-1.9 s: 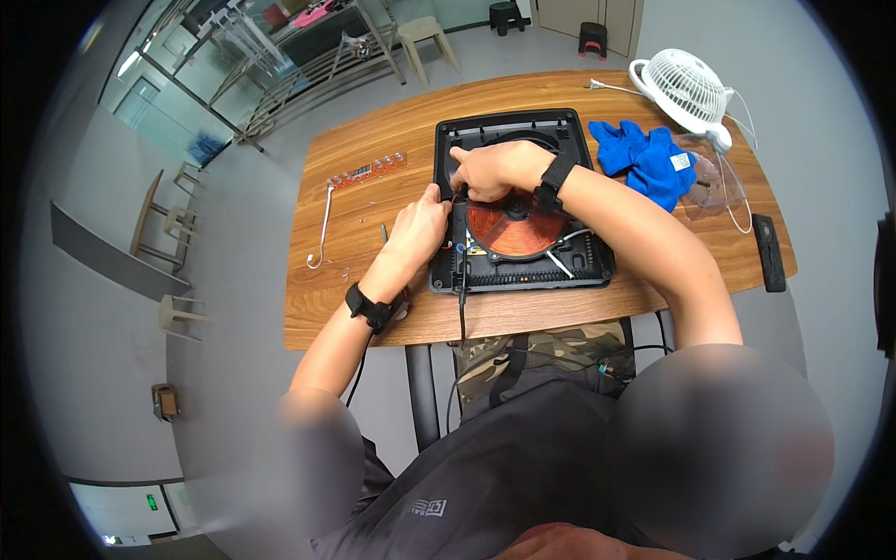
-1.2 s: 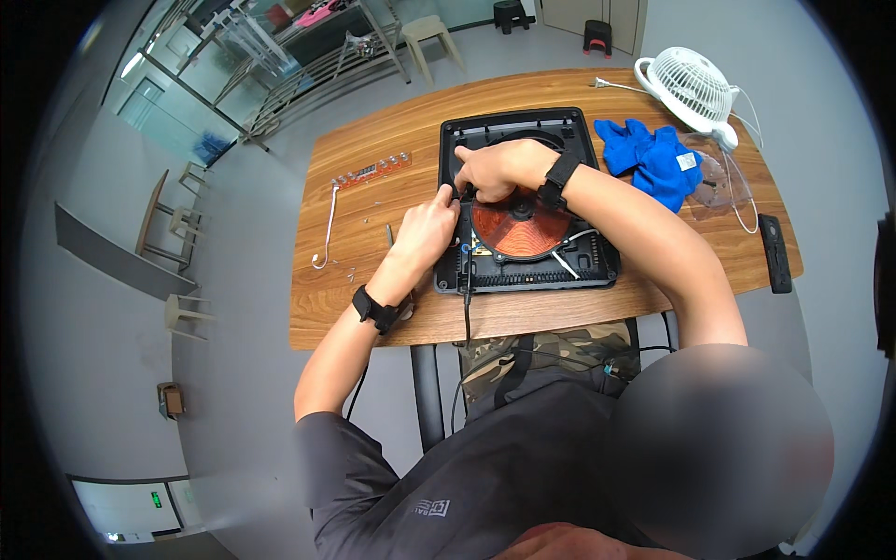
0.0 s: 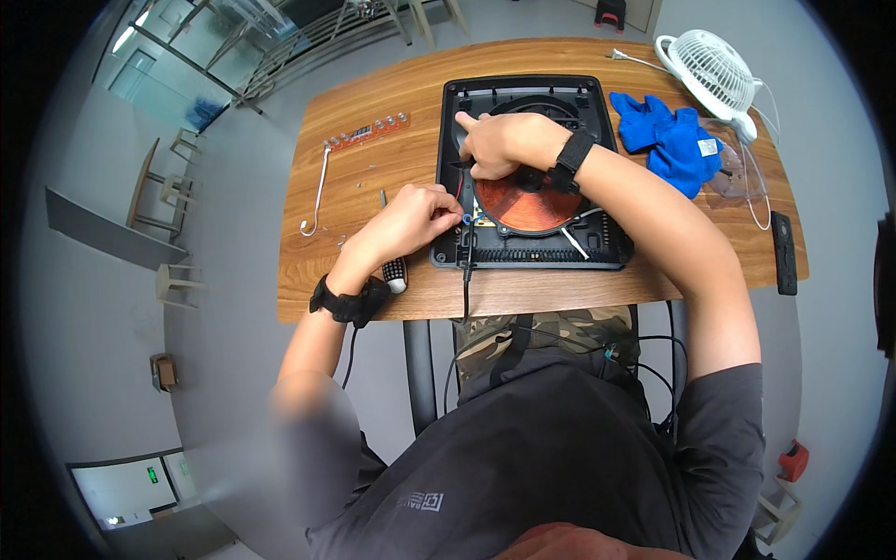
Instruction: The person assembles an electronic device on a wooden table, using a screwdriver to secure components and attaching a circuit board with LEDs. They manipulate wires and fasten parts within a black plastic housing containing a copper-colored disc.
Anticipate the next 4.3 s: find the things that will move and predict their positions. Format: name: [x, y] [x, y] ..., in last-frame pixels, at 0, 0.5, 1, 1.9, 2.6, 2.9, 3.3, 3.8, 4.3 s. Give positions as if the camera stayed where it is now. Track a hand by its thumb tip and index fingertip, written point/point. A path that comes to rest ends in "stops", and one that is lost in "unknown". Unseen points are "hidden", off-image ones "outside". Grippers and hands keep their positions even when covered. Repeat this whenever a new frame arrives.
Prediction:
left hand: [456, 218]/[458, 214] [454, 208]/[453, 200] [468, 201]/[466, 195] [464, 202]/[465, 195] [467, 203]/[466, 197] [471, 203]/[464, 198] [469, 204]/[461, 202] [384, 183]/[387, 173] [334, 189]/[336, 184]
right hand: [478, 171]/[468, 158] [479, 171]/[470, 160] [479, 171]/[469, 162] [479, 173]/[468, 159] [479, 172]/[470, 159] [479, 172]/[469, 159] [480, 172]/[468, 160] [482, 171]/[468, 155] [406, 214]/[402, 212]

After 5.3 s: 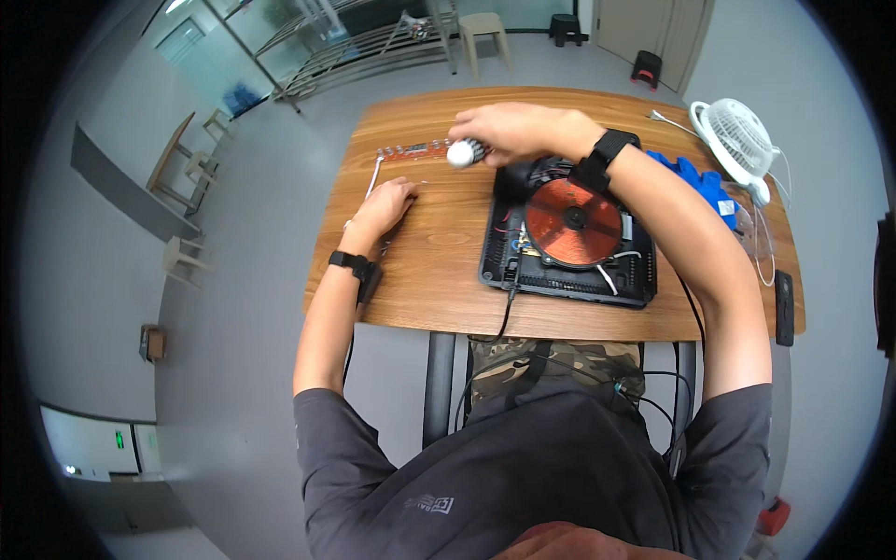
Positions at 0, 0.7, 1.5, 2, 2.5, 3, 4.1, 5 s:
red and white handled screwdriver: [473, 153] [632, 106] [659, 116] [647, 123] [646, 126] [643, 125] [629, 127] [636, 133]
left hand: [411, 201]/[415, 194] [555, 151]/[549, 149] [613, 176]/[613, 173] [611, 179]/[612, 174] [609, 176]/[608, 174] [608, 177]/[607, 174] [622, 164]/[619, 146] [644, 155]/[628, 139]
right hand: [487, 162]/[458, 144] [622, 119]/[625, 103] [643, 122]/[652, 114] [633, 130]/[641, 121] [630, 134]/[637, 122] [628, 133]/[635, 120] [621, 134]/[628, 117] [618, 110]/[634, 101]

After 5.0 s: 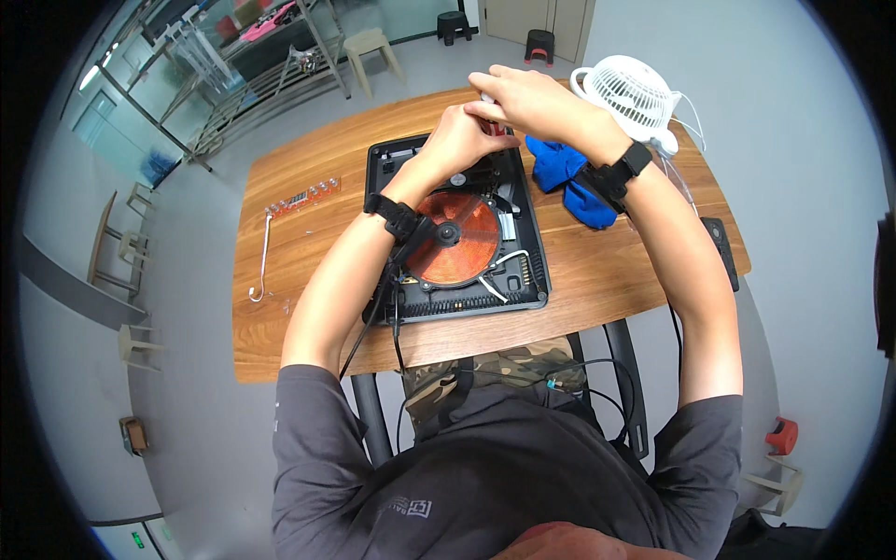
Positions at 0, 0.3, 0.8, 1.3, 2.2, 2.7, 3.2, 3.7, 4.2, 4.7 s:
left hand: [515, 144]/[495, 131] [514, 132]/[495, 124] [515, 132]/[507, 123] [513, 134]/[503, 123] [510, 133]/[500, 121] [506, 137]/[497, 120] [513, 134]/[505, 119] [509, 134]/[498, 114] [510, 135]/[498, 111] [505, 135]/[489, 113]
right hand: [468, 107]/[489, 92] [481, 99]/[503, 92] [484, 99]/[506, 94] [485, 107]/[511, 106] [479, 108]/[505, 99] [494, 115]/[504, 95] [499, 111]/[512, 97] [492, 114]/[497, 96] [485, 116]/[497, 102] [479, 115]/[497, 98]

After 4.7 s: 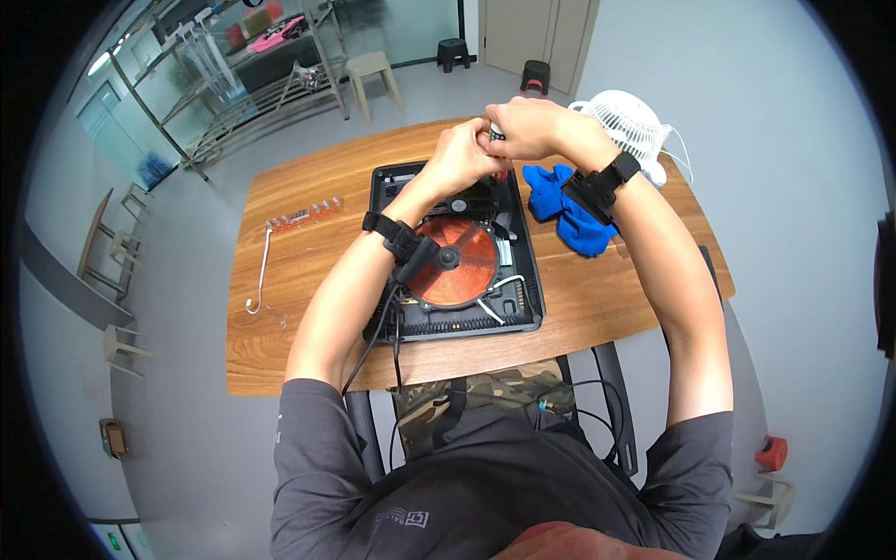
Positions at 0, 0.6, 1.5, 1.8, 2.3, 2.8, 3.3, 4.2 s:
red and white handled screwdriver: [498, 150] [495, 155] [317, 222] [321, 212] [358, 169] [416, 143] [419, 149] [418, 153]
small silver screw: hidden hidden [287, 315] [291, 306] [300, 252] [414, 191] [415, 195] [416, 199]
left hand: [506, 165]/[491, 143] [399, 184]/[401, 177] [282, 315]/[283, 306] [287, 311]/[288, 304] [301, 257]/[300, 253] [412, 195]/[404, 192] [410, 198]/[402, 194] [414, 203]/[406, 198]
right hand: [484, 145]/[500, 130] [477, 146]/[498, 127] [296, 214]/[321, 185] [296, 204]/[323, 175] [335, 156]/[367, 132] [399, 128]/[433, 109] [401, 132]/[432, 113] [400, 138]/[431, 121]

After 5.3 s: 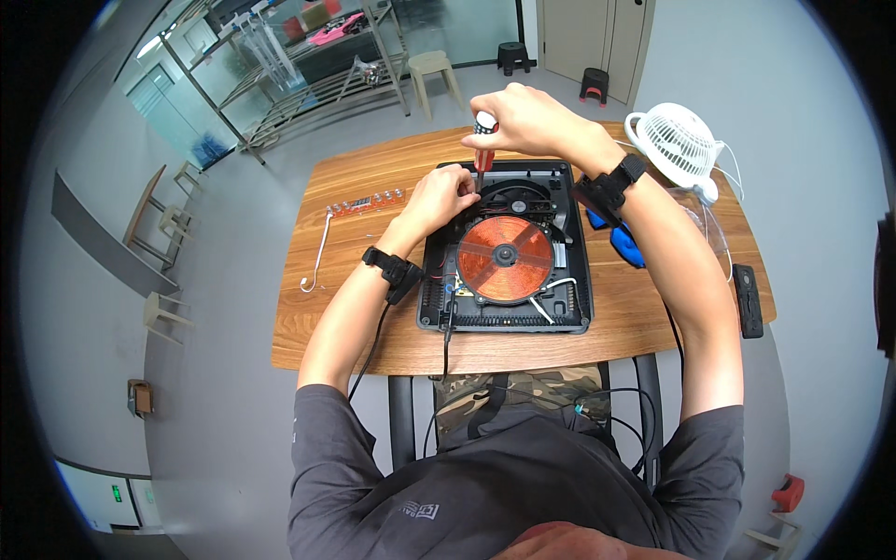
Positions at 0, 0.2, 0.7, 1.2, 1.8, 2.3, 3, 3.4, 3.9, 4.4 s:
left hand: [474, 200]/[465, 193] [474, 200]/[464, 194] [475, 201]/[462, 195] [477, 201]/[467, 197] [482, 200]/[476, 198] [483, 203]/[478, 200] [477, 206]/[478, 201] [476, 206]/[478, 200] [486, 163]/[481, 155] [491, 162]/[479, 154]

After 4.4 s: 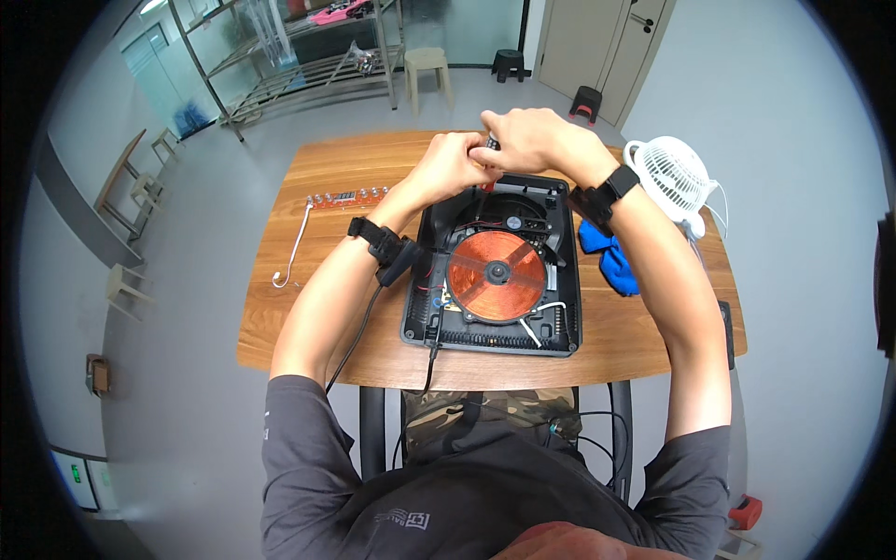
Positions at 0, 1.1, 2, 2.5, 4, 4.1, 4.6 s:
right hand: [480, 156]/[496, 138] [477, 157]/[486, 136] [477, 156]/[505, 153] [461, 152]/[492, 150] [470, 161]/[498, 153] [474, 159]/[501, 159] [467, 160]/[497, 156]

